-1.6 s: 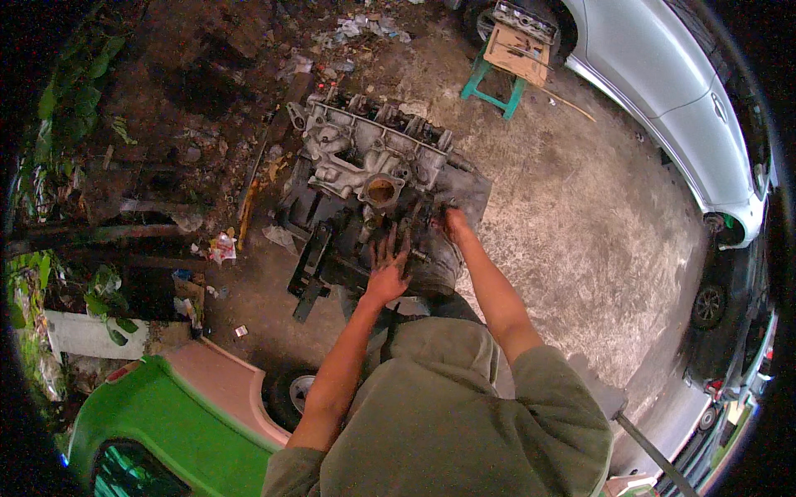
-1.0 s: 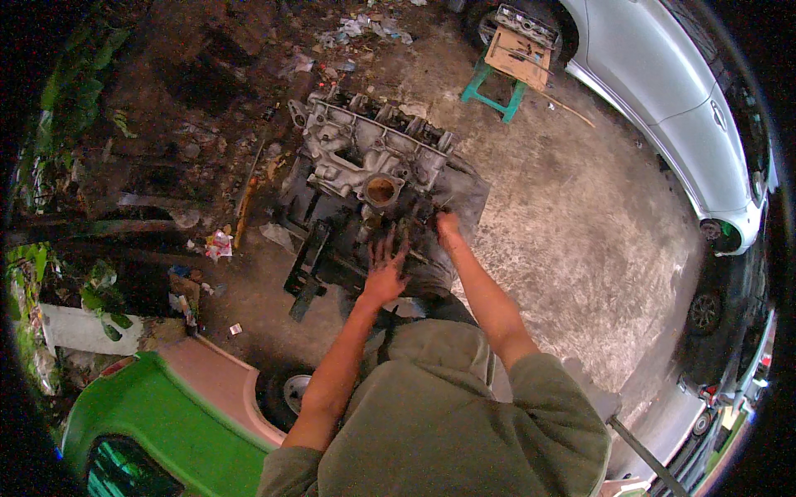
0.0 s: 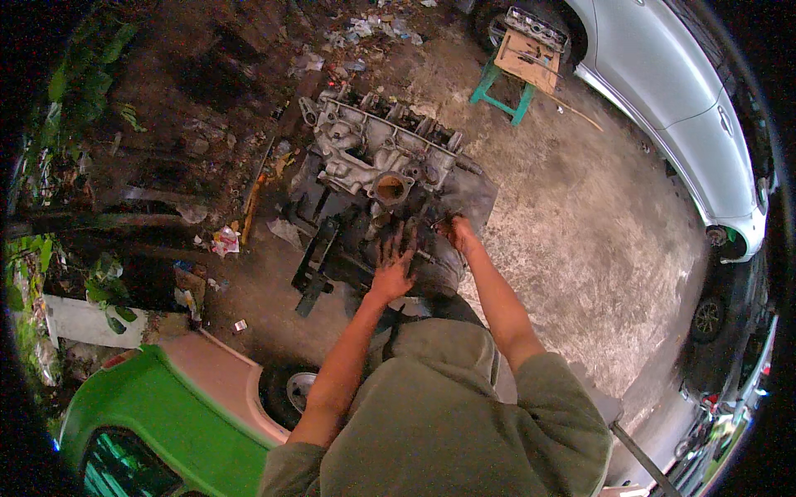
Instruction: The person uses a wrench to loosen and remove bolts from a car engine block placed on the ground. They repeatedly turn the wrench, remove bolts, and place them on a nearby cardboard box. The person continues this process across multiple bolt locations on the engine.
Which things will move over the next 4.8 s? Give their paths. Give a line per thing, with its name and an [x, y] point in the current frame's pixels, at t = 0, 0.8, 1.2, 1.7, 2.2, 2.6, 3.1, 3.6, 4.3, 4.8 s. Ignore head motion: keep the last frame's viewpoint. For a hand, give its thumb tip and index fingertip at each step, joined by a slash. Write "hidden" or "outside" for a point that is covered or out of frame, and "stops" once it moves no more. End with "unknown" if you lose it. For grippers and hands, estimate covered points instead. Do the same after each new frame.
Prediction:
right hand: [449, 212]/[441, 212] [448, 211]/[440, 212] [449, 208]/[440, 210] [447, 211]/[441, 208] [452, 233]/[451, 225] [454, 215]/[446, 215] [449, 211]/[440, 213] [452, 227]/[453, 220] [450, 214]/[441, 216] [447, 211]/[438, 216]

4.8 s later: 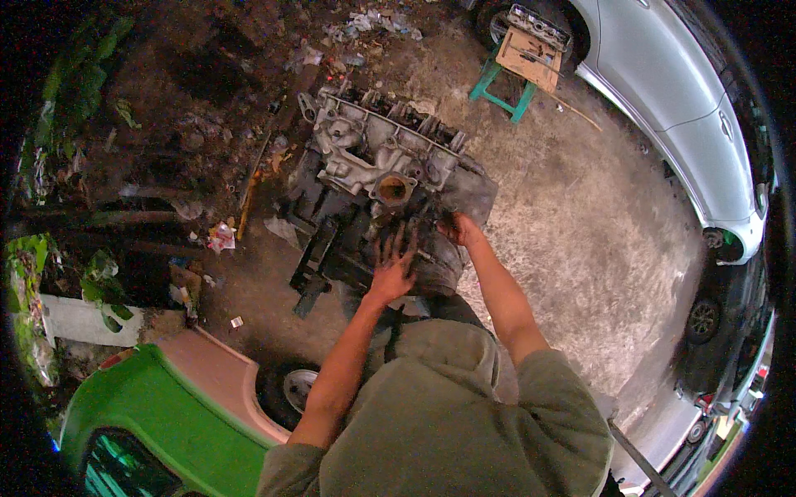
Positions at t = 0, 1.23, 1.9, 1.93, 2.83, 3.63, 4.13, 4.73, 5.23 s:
small metal wrench: [449, 220] [444, 237] [471, 229] [467, 227] [444, 212] [442, 216] [450, 208] [454, 231] [451, 213]
right hand: [446, 210]/[437, 214] [448, 245]/[450, 228] [475, 222]/[475, 222] [472, 220]/[472, 217] [443, 206]/[433, 206] [440, 209]/[436, 208] [443, 230]/[448, 217] [452, 234]/[454, 228] [446, 223]/[447, 208]

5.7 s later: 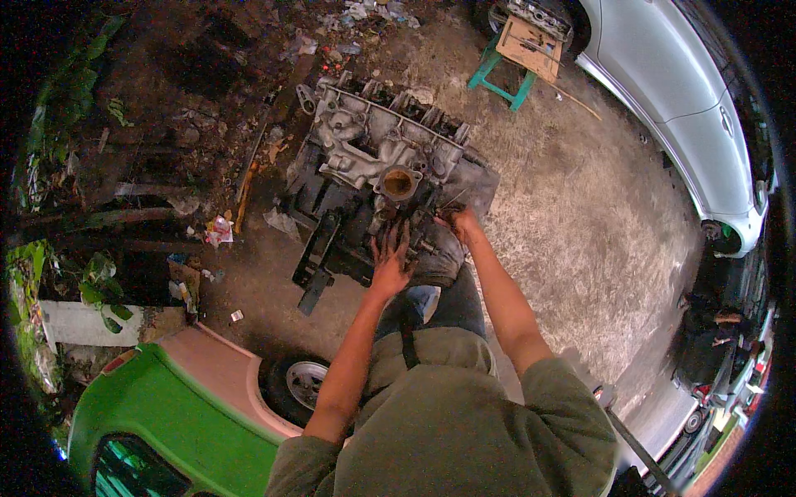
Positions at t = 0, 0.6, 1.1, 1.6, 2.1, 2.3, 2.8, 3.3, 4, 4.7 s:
small metal wrench: [450, 214] [447, 220] [455, 213] [448, 208] [447, 212] [449, 209] [464, 224] [452, 210] [444, 219] [461, 204]
right hand: [447, 211]/[447, 199] [447, 231]/[450, 215] [452, 212]/[448, 209] [448, 202]/[440, 203] [447, 205]/[440, 208] [447, 205]/[444, 202] [454, 235]/[461, 221] [453, 200]/[448, 199] [444, 228]/[446, 215] [459, 200]/[458, 196]

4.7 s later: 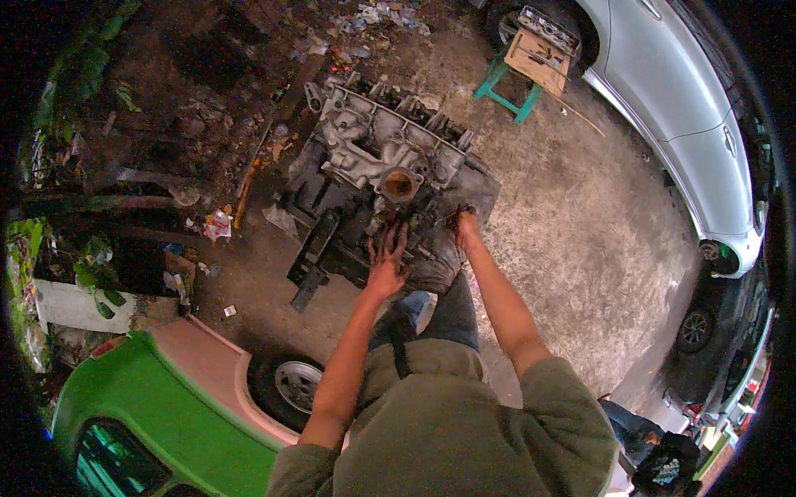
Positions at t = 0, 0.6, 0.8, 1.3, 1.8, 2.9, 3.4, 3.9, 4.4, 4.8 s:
small metal wrench: [460, 212] [455, 212] [455, 213] [453, 210] [462, 236] [457, 207] [453, 238] [456, 213] stops
right hand: [459, 208]/[459, 203] [455, 203]/[452, 202] [454, 201]/[450, 201] [450, 214]/[454, 205] [459, 238]/[459, 232] [454, 204]/[454, 201] [451, 244]/[453, 235] [467, 200]/[462, 202] [458, 202]/[451, 200] [454, 198]/[448, 200]

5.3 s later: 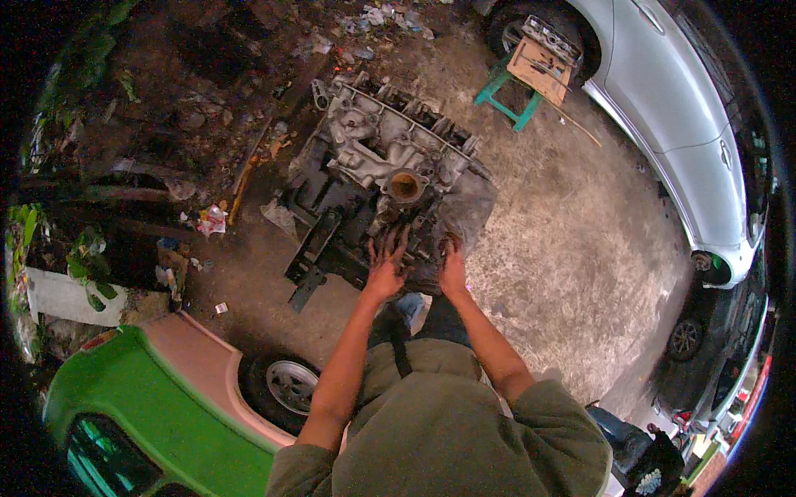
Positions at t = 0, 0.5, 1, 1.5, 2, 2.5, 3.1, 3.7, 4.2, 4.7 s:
small metal wrench: [448, 241] [460, 226] [453, 217] [451, 216] [438, 239] [463, 224] [456, 219] [455, 218] [456, 211] [452, 239]
right hand: [445, 257]/[449, 237] [460, 216]/[457, 217] [457, 203]/[451, 208] [454, 202]/[448, 204] [436, 254]/[441, 240] [461, 223]/[461, 222] [457, 211]/[452, 212] [455, 210]/[452, 208] [450, 214]/[448, 211] [453, 248]/[451, 236]

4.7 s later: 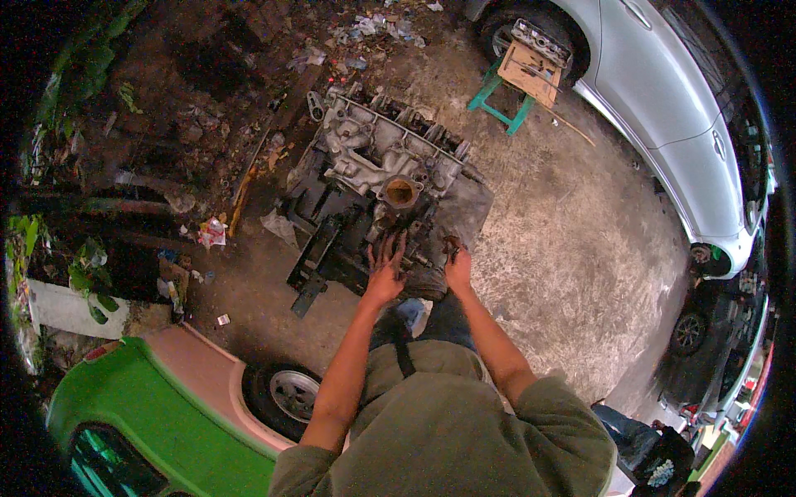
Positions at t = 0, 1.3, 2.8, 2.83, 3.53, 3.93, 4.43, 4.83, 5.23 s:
small metal wrench: [449, 244] [454, 218] [454, 225] [454, 225] [449, 226] [448, 223] [446, 219] [452, 219] [445, 236]
right hand: [450, 252]/[448, 240] [454, 206]/[446, 212] [460, 222]/[459, 224] [457, 223]/[457, 224] [449, 222]/[451, 219] [450, 217]/[448, 220] [445, 214]/[446, 215] [446, 216]/[450, 217] [444, 248]/[448, 240]

